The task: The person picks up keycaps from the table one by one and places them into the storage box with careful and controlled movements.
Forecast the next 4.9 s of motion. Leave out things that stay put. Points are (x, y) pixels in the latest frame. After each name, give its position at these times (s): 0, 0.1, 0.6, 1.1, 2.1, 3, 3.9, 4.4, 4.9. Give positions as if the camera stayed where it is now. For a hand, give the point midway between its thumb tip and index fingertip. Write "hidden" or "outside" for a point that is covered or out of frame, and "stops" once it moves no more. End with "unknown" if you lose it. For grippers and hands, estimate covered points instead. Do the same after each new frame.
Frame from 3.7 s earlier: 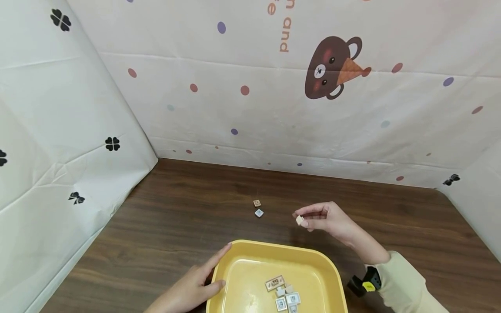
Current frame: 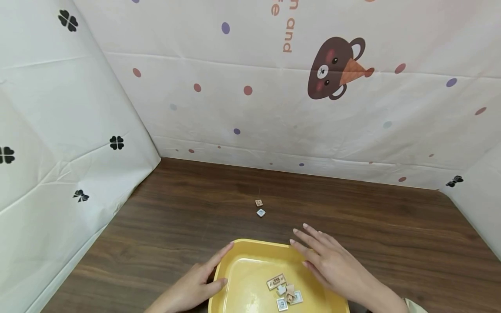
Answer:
right hand: (296, 254) (297, 250) (294, 241) (291, 227) (281, 200) (276, 183) (265, 194) (261, 200) (260, 204)

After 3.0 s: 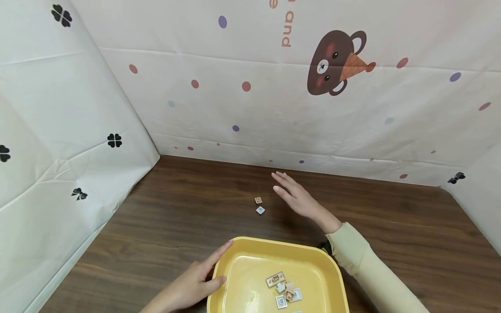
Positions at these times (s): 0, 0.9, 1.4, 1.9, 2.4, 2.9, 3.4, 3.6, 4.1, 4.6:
beige keycap with orange design: (258, 200) (258, 200) (258, 200) (257, 200) (258, 201) (260, 195) (270, 193) (275, 194) (288, 199) (295, 208)
right hand: (275, 181) (264, 191) (261, 198) (259, 201) (259, 203) (261, 196) (272, 194) (277, 195) (291, 200) (301, 210)

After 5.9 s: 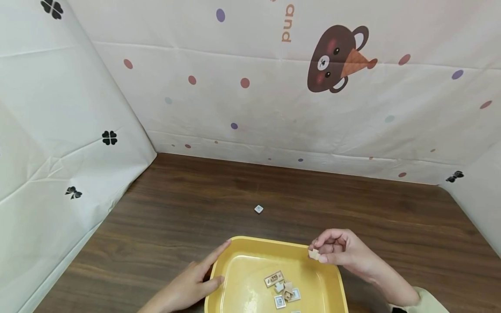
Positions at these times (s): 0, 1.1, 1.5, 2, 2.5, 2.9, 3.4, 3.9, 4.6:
beige keycap with orange design: (314, 254) (295, 295) (298, 299) (302, 304) stops
right hand: (322, 257) (297, 300) (297, 304) (302, 295) (304, 266) (306, 246) (305, 232) (301, 223) (295, 202)

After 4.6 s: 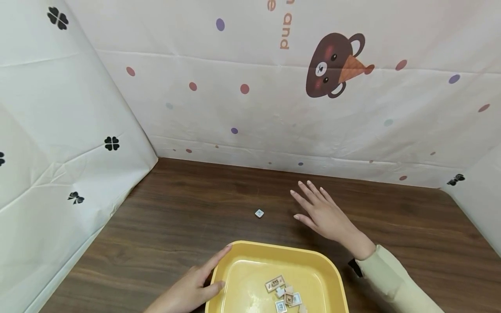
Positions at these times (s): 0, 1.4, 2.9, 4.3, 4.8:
white keycap with blue design: (259, 213) (259, 213) (258, 214) (277, 205) (293, 210)
right hand: (295, 205) (273, 177) (259, 214) (280, 206) (296, 211)

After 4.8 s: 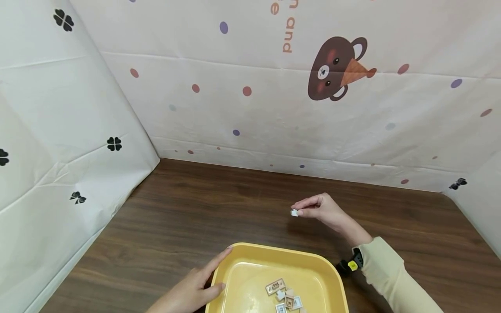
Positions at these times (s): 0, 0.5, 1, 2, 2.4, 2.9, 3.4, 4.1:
white keycap with blue design: (294, 212) (310, 227) (315, 252) (306, 305) outside outside stops
right hand: (297, 213) (315, 229) (322, 257) (309, 311) outside outside (311, 304) (325, 288)

